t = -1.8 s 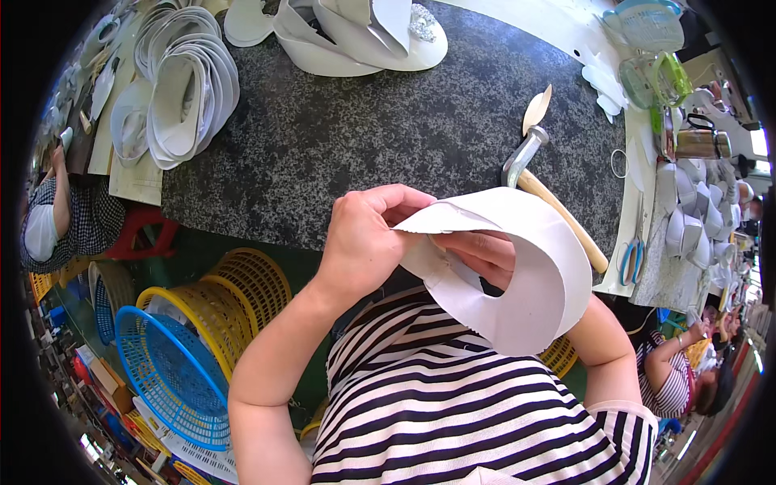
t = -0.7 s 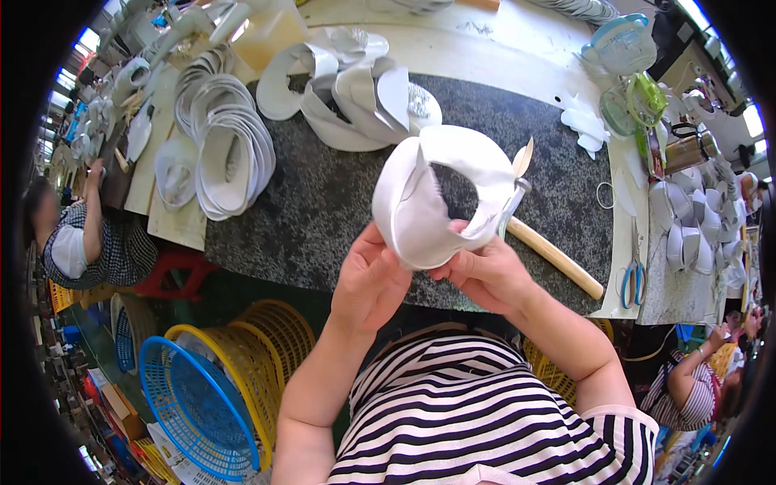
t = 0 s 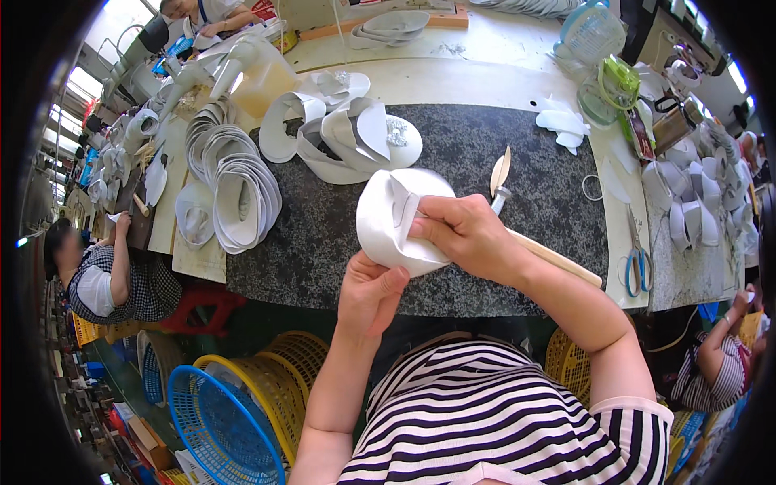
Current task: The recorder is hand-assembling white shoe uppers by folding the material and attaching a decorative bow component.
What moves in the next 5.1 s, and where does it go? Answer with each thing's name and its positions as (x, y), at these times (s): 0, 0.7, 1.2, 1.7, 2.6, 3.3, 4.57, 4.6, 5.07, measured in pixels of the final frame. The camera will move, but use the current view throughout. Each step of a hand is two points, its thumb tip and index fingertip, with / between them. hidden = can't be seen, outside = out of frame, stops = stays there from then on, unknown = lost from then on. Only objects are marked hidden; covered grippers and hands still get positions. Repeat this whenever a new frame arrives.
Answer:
white shoe upper with rhinestone bow: (398, 218) (393, 208) (404, 222) (396, 227) (387, 218) (377, 227) (369, 226) (369, 228) (380, 221)
left hand: (397, 273)/(401, 238) (389, 263)/(385, 226) (390, 275)/(396, 240) (392, 264)/(378, 223) (384, 261)/(378, 231) (392, 267)/(377, 239) (375, 254)/(373, 229) stops
right hand: (407, 227)/(412, 227) (421, 265)/(425, 246) (432, 277)/(434, 267) (440, 274)/(438, 261) (430, 268)/(433, 257) (417, 274)/(421, 262) (408, 228)/(417, 218) (412, 223)/(421, 218) (408, 265)/(413, 251)

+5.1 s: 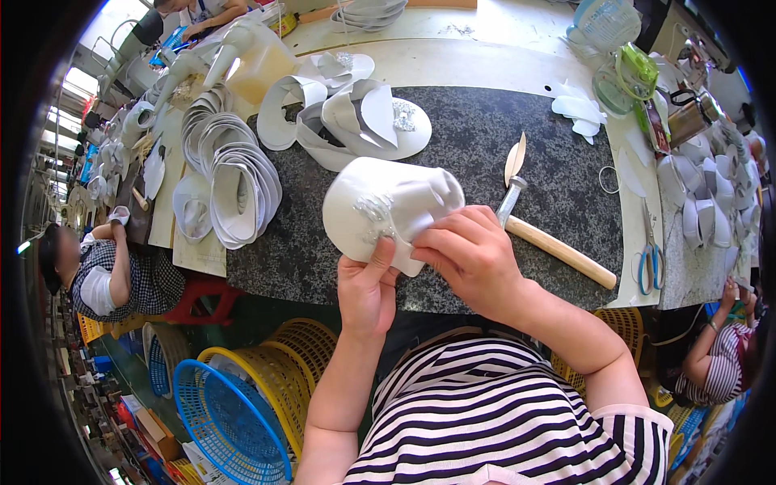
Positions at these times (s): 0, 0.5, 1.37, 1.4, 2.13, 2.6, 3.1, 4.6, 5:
white shoe upper with rhinestone bow: (388, 211) (412, 220) (403, 221) (411, 225) (421, 227) (422, 223) (410, 224) (397, 241) (397, 240)
left hand: (381, 243)/(382, 219) (405, 250)/(403, 231) (393, 248)/(398, 228) (392, 252)/(399, 230) (402, 250)/(396, 222) (385, 239)/(405, 226) (388, 243)/(391, 219) (369, 255)/(365, 228) (370, 259)/(366, 226)
right hand: (419, 259)/(424, 244) (440, 249)/(436, 241) (443, 252)/(430, 243) (450, 255)/(434, 247) (447, 227)/(463, 208) (447, 270)/(441, 254) (435, 272)/(431, 252) (412, 250)/(417, 240) (417, 245)/(398, 231)

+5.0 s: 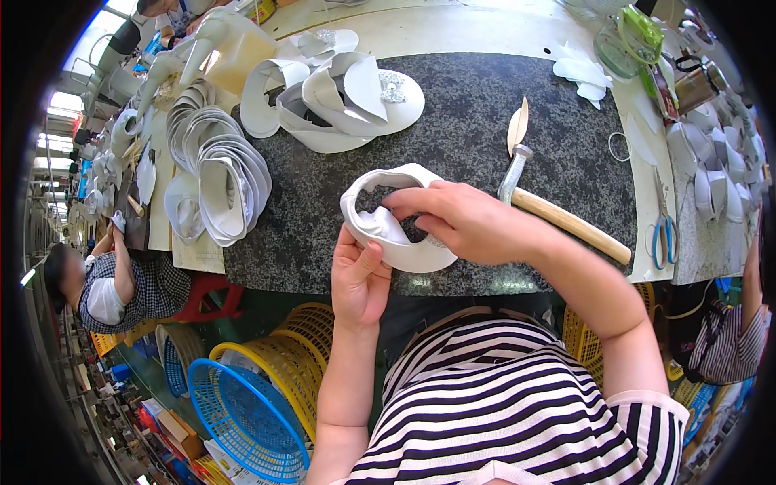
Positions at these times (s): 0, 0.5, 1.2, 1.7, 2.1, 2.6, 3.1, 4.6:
white shoe upper with rhinestone bow: (395, 221) (393, 225) (391, 212) (410, 214) (408, 209) (395, 217) (398, 214) (393, 200)
left hand: (367, 244)/(361, 208) (370, 242)/(370, 218) (364, 236)/(361, 213) (383, 254)/(379, 217) (385, 253)/(380, 215) (413, 255)/(418, 237) (417, 229)/(425, 214) (413, 224)/(417, 212)
right hand: (417, 226)/(395, 212) (412, 233)/(409, 218) (408, 248)/(411, 228) (400, 257)/(405, 243) (401, 257)/(407, 238) (473, 252)/(452, 229) (474, 247)/(450, 230) (455, 239)/(439, 224)

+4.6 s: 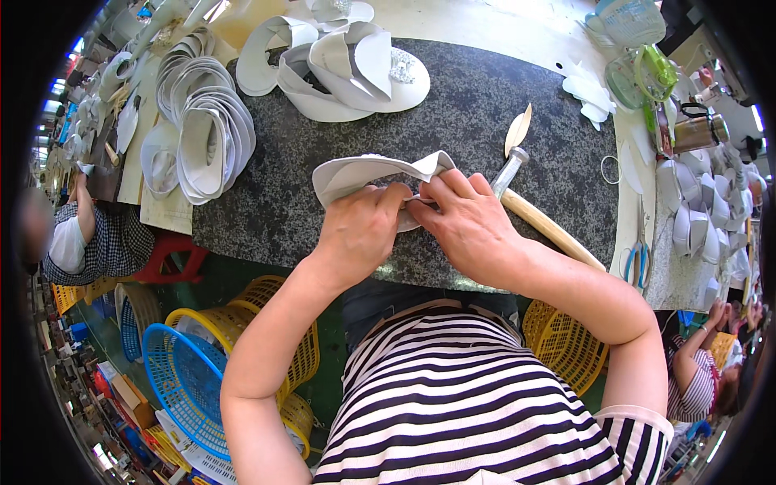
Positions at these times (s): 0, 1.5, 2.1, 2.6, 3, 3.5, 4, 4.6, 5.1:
white shoe upper with rhinestone bow: (381, 179) (406, 254) (454, 202) (437, 202) (431, 188) (431, 220) (451, 290) (440, 234) (428, 195)
left hand: (398, 207)/(404, 196) (440, 269)/(446, 235) (433, 256)/(439, 222) (421, 238)/(427, 217) (430, 217)/(436, 202) (431, 237)/(439, 211) (453, 277)/(459, 243) (440, 243)/(448, 216) (434, 208)/(440, 200)
right hand: (438, 229)/(424, 211) (441, 318)/(427, 296) (488, 262)/(470, 224) (491, 271)/(467, 237) (481, 271)/(465, 239) (459, 269)/(443, 233) (469, 292)/(457, 270) (469, 285)/(451, 249) (457, 265)/(449, 230)

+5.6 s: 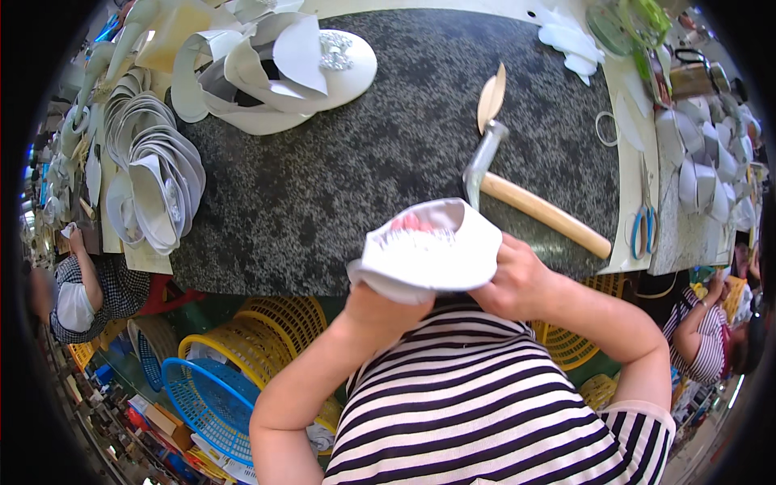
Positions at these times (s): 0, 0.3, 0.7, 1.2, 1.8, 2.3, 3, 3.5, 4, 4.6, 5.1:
white shoe upper with rhinestone bow: (427, 251) (451, 285) (456, 281) (461, 249) (462, 266) (388, 171) (391, 196) (391, 190) (391, 197) (397, 191) (401, 191)
left hand: (422, 267)/(427, 234) (444, 268)/(430, 240) (447, 277)/(442, 239) (450, 263)/(454, 226) (451, 279)/(455, 234) (401, 211)/(407, 204) (401, 210)/(406, 198) (400, 209)/(401, 199) (400, 219)/(405, 205) (397, 224)/(406, 206) (403, 228)/(415, 210)
right hand: (473, 286)/(456, 267) (489, 290)/(463, 275) (496, 302)/(477, 292) (463, 275)/(434, 235) (470, 294)/(438, 252) (460, 280)/(427, 246) (436, 272)/(417, 233) (437, 271)/(412, 231) (435, 270)/(420, 225) (429, 275)/(411, 232) (425, 275)/(408, 232)

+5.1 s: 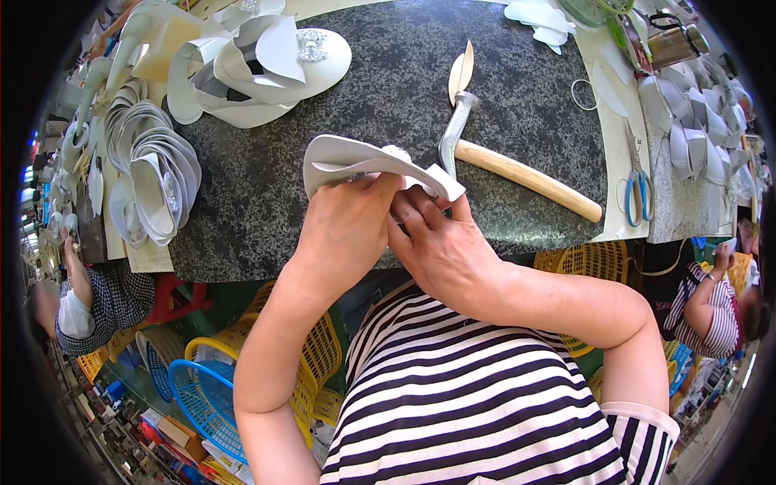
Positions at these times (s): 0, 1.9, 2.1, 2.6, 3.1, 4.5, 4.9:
white shoe upper with rhinestone bow: (380, 165) (394, 182) (390, 178) (390, 159) (390, 158) (393, 172) (383, 178)
left hand: (383, 199)/(393, 181) (384, 244)/(396, 217) (385, 238)/(397, 210) (386, 226)/(393, 217) (388, 221)/(393, 210) (394, 248)/(397, 213) (384, 243)/(393, 210)
right hand: (410, 247)/(389, 204) (446, 234)/(415, 200) (441, 234)/(417, 208) (439, 214)/(438, 211) (441, 208)/(434, 205) (435, 229)/(421, 204) (438, 232)/(413, 202)

